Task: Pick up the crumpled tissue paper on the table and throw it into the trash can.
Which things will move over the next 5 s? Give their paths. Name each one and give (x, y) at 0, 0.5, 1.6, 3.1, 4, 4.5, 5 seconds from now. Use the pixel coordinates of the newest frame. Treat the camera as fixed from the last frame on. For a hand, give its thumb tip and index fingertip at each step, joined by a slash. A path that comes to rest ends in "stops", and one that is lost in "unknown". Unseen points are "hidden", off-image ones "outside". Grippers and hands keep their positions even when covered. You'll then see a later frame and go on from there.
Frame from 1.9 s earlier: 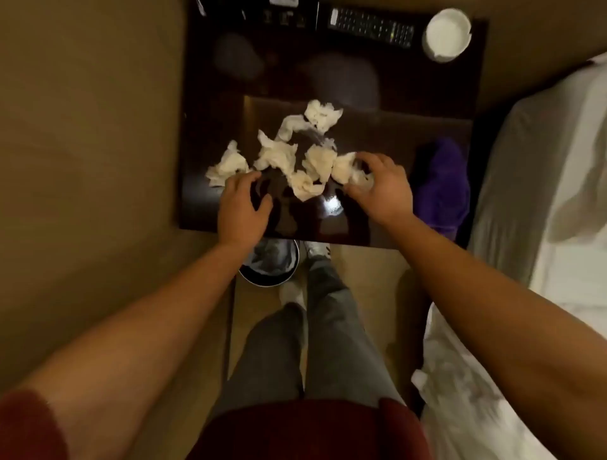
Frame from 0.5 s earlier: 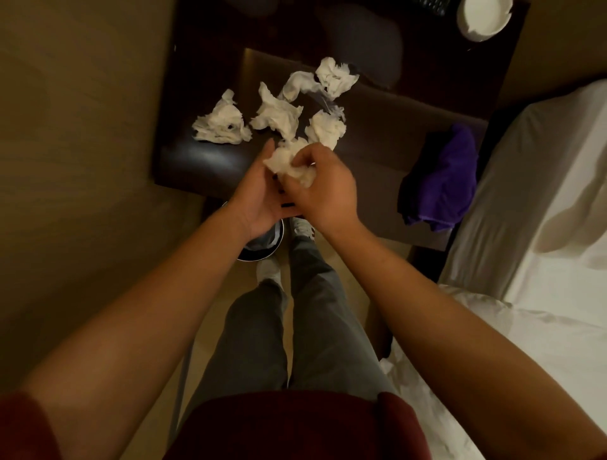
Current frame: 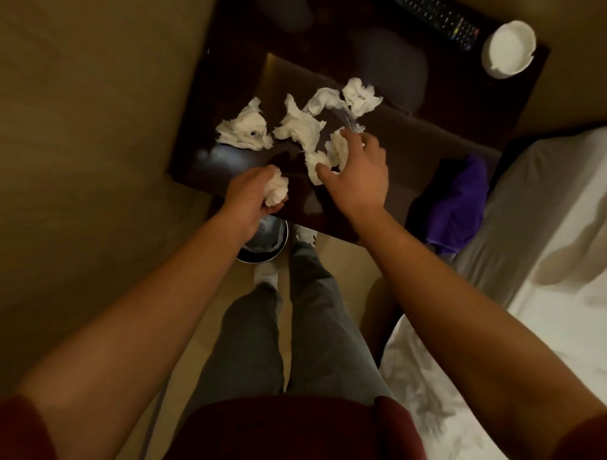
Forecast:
crumpled white tissue: (275, 188) (285, 179) (256, 173) (224, 178) (208, 180) (206, 196) (214, 236)
crumpled white tissue: (245, 129) (245, 129) (245, 129) (245, 129) (245, 129) (235, 134) (227, 209)
left hand: (276, 169)/(280, 172) (285, 159)/(288, 159) (258, 148)/(259, 150) (213, 150)/(219, 153) (205, 156)/(209, 157) (198, 172)/(207, 174) (221, 216)/(220, 207)
right hand: (321, 166)/(343, 134) (330, 168)/(329, 160) (339, 113)/(340, 93) (295, 145)/(299, 123) (226, 150)/(224, 146) (250, 148)/(247, 137) (224, 236)/(223, 227)

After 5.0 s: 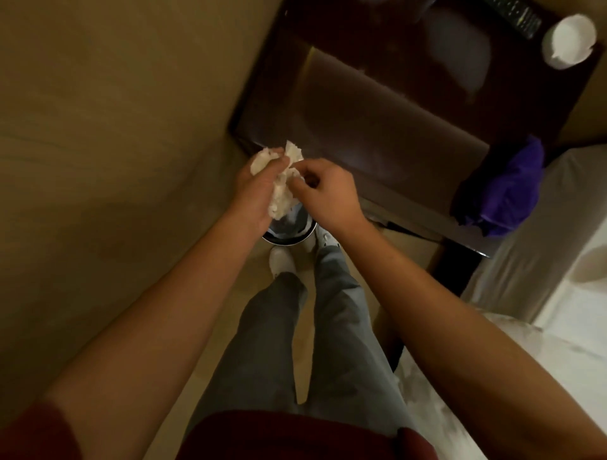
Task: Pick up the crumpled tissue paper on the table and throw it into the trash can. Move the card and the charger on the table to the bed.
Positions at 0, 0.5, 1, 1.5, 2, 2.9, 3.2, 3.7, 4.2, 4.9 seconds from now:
crumpled white tissue: (280, 182) (293, 229) (282, 226) (285, 214) hidden hidden hidden hidden hidden hidden
left hand: (289, 163)/(287, 156) (279, 205)/(296, 212) (281, 207)/(283, 213) (279, 209)/(278, 213) (296, 219)/(297, 216) (398, 124)/(399, 106) (376, 86)/(376, 68) (368, 17)/outside outside outside
right hand: (294, 179)/(291, 173) (308, 219)/(302, 215) (286, 217)/(286, 216) (291, 219)/(290, 219) (316, 229)/(313, 227) (434, 166)/(432, 159) (431, 128)/(430, 117) (457, 43)/(464, 27) outside outside

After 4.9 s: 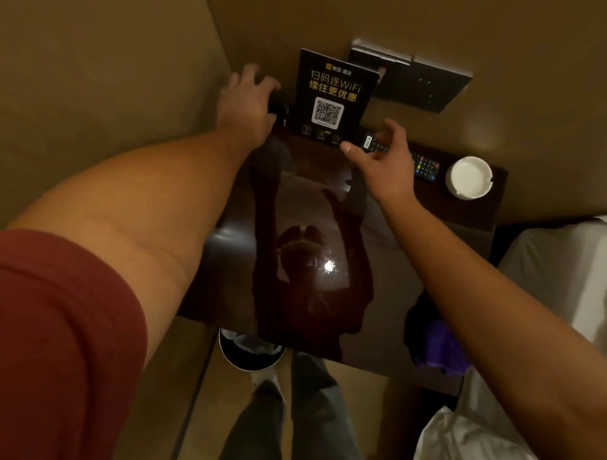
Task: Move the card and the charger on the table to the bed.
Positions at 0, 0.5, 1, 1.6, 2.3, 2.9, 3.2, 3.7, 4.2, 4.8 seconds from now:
black QR code card: (332, 101) (332, 101) (331, 101) (337, 96) (357, 159) (472, 282) (552, 378) outside outside outside
small black charger: (279, 112) (282, 112) (278, 115) (276, 110) (275, 182) (369, 284) (454, 358) outside outside outside
left hand: (268, 116)/(273, 84) (274, 119)/(280, 92) (267, 112)/(278, 99) (261, 110)/(274, 93) (263, 195)/(279, 169) (354, 294)/(384, 270) (441, 367)/(477, 352) outside outside outside
right hand: (345, 145)/(386, 120) (341, 125)/(370, 108) (354, 113)/(349, 115) (363, 113)/(356, 114) (391, 190)/(382, 188) (520, 361)/(505, 345) outside outside outside outside

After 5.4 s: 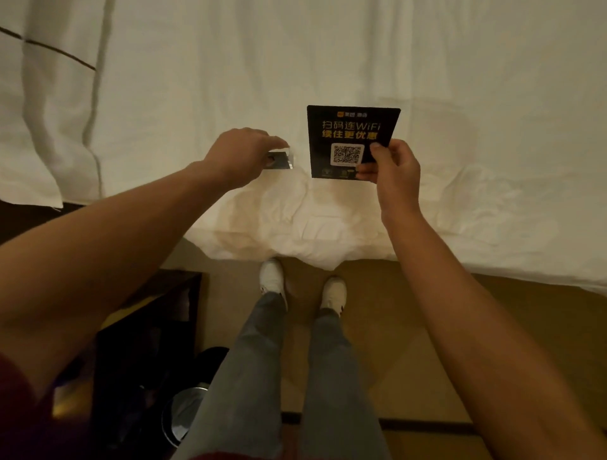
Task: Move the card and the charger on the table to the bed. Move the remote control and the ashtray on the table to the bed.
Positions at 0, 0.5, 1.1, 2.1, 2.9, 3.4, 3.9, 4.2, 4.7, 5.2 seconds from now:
left hand: (269, 155)/(287, 142) (277, 161)/(289, 150) (292, 170)/(289, 142) (163, 248)/(130, 219) outside outside outside outside outside outside
right hand: (376, 146)/(374, 148) (373, 162)/(371, 159) (373, 162)/(371, 151) (234, 233)/(225, 197) outside outside outside outside outside outside

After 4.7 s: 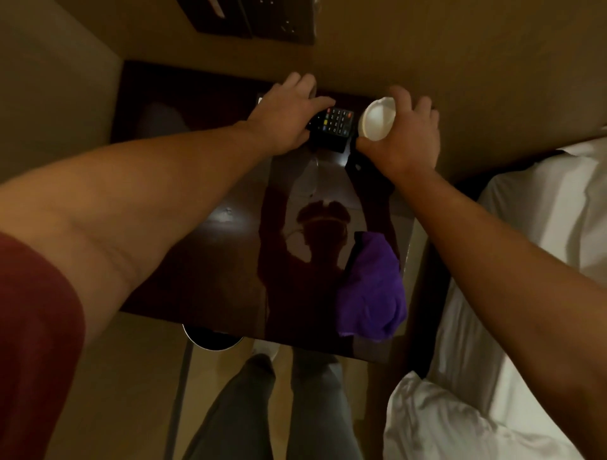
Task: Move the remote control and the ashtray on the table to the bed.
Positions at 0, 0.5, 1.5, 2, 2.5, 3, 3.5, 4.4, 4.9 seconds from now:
black remote control: (326, 120) (323, 168) outside outside outside outside outside outside outside
white round ashtray: (379, 119) (398, 185) outside outside outside outside outside stops
left hand: (304, 132)/(330, 94) (302, 184)/(326, 142) outside outside outside outside outside outside outside
right hand: (358, 141)/(390, 92) (370, 201)/(417, 156) outside outside outside outside outside outside outside

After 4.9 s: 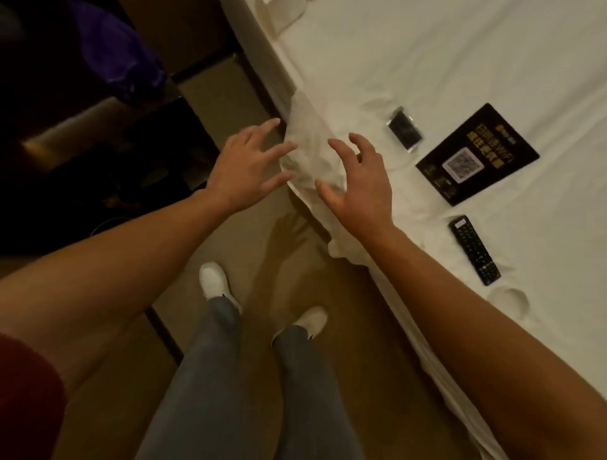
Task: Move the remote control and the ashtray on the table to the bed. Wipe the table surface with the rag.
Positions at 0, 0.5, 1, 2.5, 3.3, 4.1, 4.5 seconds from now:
purple rag: (116, 52) (116, 52) (116, 52) outside outside outside outside
left hand: (292, 173)/(293, 141) (90, 104)/(83, 74) (11, 97)/outside outside outside outside outside
right hand: (316, 177)/(333, 138) (127, 110)/(130, 65) (86, 78)/(82, 30) outside outside outside outside

